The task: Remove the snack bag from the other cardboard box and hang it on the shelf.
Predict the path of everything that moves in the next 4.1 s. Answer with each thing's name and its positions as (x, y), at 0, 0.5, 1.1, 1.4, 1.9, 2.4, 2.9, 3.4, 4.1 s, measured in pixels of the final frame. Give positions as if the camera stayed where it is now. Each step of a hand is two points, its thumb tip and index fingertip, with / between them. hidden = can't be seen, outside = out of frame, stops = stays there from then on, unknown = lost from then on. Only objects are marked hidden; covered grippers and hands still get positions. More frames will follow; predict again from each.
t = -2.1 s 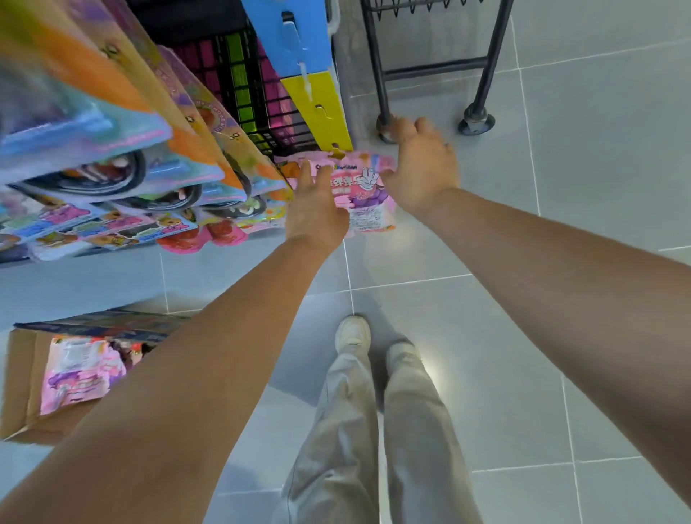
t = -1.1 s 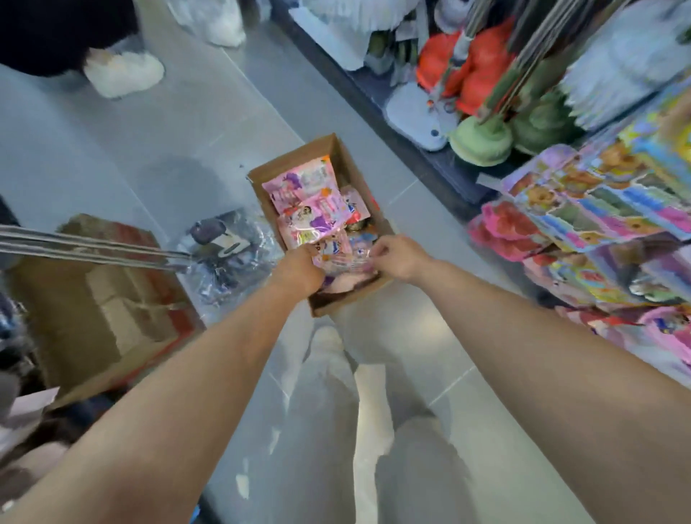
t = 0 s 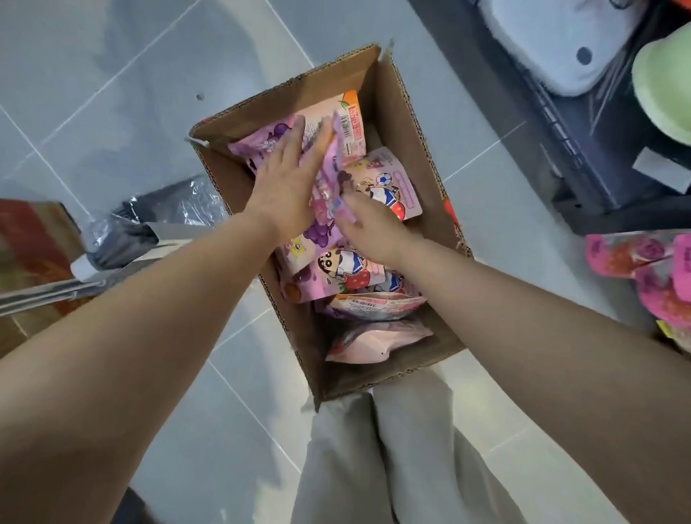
pink cartoon snack bag: (311, 221) (295, 244) (288, 253) (242, 174) hidden hidden hidden hidden hidden
pink cartoon snack bag: (380, 186) (359, 197) (362, 203) (367, 140) hidden hidden hidden hidden outside
left hand: (307, 207)/(325, 126) (256, 207)/(237, 201) (217, 213)/(204, 194) (102, 164)/(136, 138) unknown
right hand: (339, 215)/(332, 209) (371, 234)/(383, 227) (363, 215)/(337, 185) (380, 189)/(389, 187) unknown

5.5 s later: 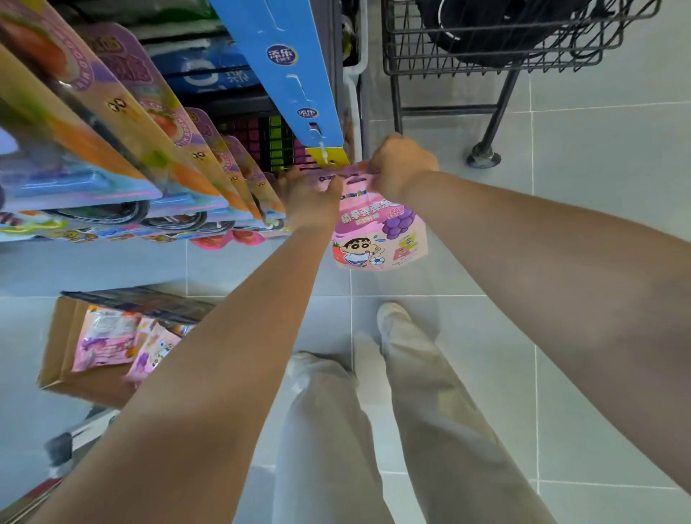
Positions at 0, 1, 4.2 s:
pink cartoon snack bag: (375, 221) (361, 200) hidden
left hand: (332, 179)/(311, 180) (313, 154)/(296, 125) (150, 369)/(152, 370)
right hand: (377, 179)/(375, 162) (327, 112)/(353, 113) (155, 343)/(148, 339)

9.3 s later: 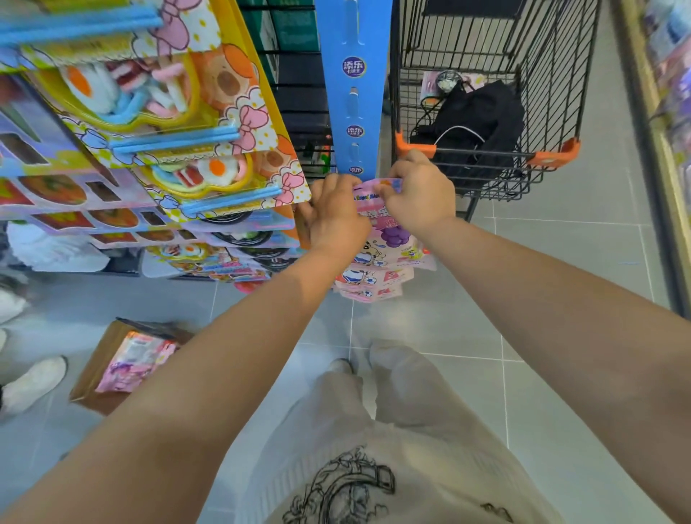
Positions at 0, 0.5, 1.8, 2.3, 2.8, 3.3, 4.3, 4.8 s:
pink cartoon snack bag: (132, 361) (132, 361) (132, 361) (132, 361) (132, 361) (132, 361) (146, 363) (41, 396)
pink cartoon snack bag: hidden hidden (189, 390) (189, 390) (185, 387) (154, 387) (195, 389) (112, 403)
left hand: (352, 217)/(357, 185) (347, 200)/(343, 177) unknown
right hand: (379, 181)/(388, 180) (385, 173)/(392, 177) (89, 385)/(94, 377) (153, 378)/(157, 380) (167, 364)/(181, 371) (156, 367)/(156, 364) (170, 383)/(172, 376) (119, 378)/(126, 375)

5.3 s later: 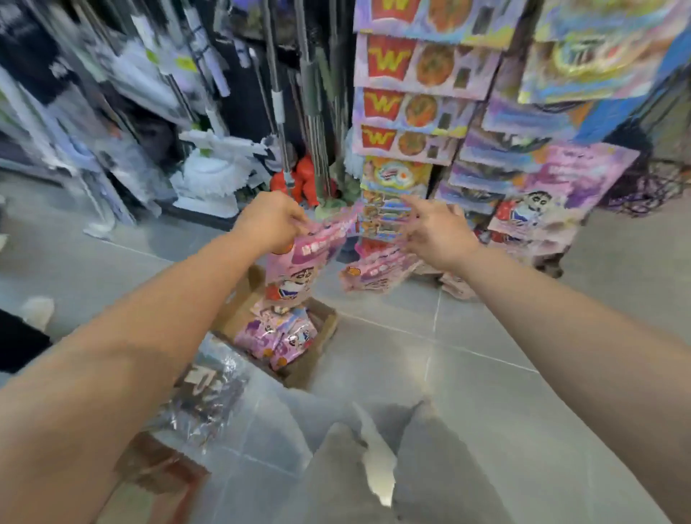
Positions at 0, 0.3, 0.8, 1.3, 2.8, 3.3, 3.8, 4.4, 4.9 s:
pink cartoon snack bag: (306, 257) (456, 235) (578, 220) (627, 133) hidden hidden hidden hidden hidden
pink cartoon snack bag: (380, 268) (482, 276) (617, 246) (601, 209) (649, 130) (625, 127) (622, 136) (634, 123) (608, 150)
left hand: (300, 228)/(306, 223) (462, 210)/(463, 207) (628, 176)/(619, 180) (612, 104)/(595, 97) (656, 57)/(644, 29) (655, 65)/(645, 30) (650, 80)/(651, 32) (645, 71)/(642, 43) (622, 106)/(618, 59)
right hand: (400, 241)/(395, 244) (533, 242)/(523, 244) (667, 210)/(659, 210) (644, 170)/(640, 171) outside (674, 36)/(673, 56) (675, 48)/(675, 72) (685, 22)/(690, 47) (670, 52)/(680, 52)

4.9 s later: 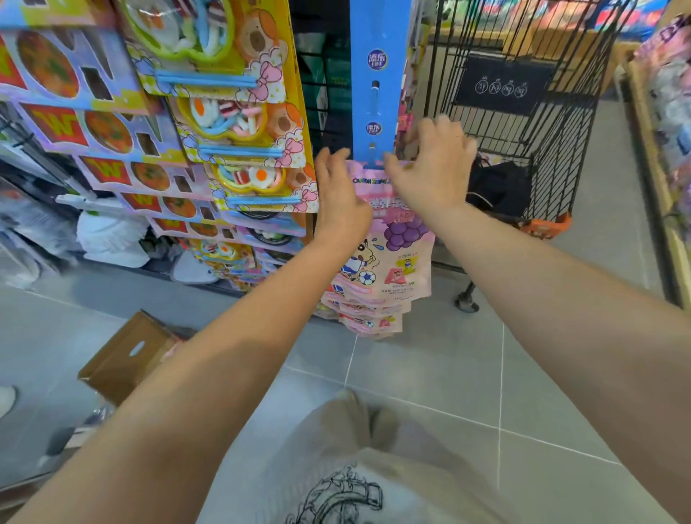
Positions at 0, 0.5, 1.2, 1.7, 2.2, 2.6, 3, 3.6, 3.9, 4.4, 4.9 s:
pink cartoon snack bag: (383, 236) (393, 221) (393, 221) (393, 221) (393, 221) (393, 221) (393, 221) (393, 221) (393, 221) (393, 221) hidden
pink cartoon snack bag: hidden hidden (152, 384) (152, 384) (169, 384) (161, 378) (61, 377) outside outside (180, 292) (345, 231)
pink cartoon snack bag: hidden (190, 389) (190, 389) (190, 389) (212, 390) (200, 386) (134, 370) outside outside (240, 396) (350, 369)
left hand: (350, 206)/(344, 157) (220, 344)/(241, 314) (66, 388)/(70, 384) (151, 395)/(153, 402) (172, 393)/(166, 406) (154, 390)/(156, 394) (47, 386)/(39, 384) outside outside (133, 335)/(145, 330) (293, 249)/(321, 237)
right hand: (389, 152)/(411, 146) (250, 311)/(260, 306) (131, 348)/(137, 351) (182, 374)/(189, 374) (212, 365)/(225, 357) (205, 366)/(210, 363) (145, 347)/(152, 343) (72, 303)/(60, 300) (132, 337)/(142, 321) (327, 368)/(381, 344) (406, 277)/(423, 270)

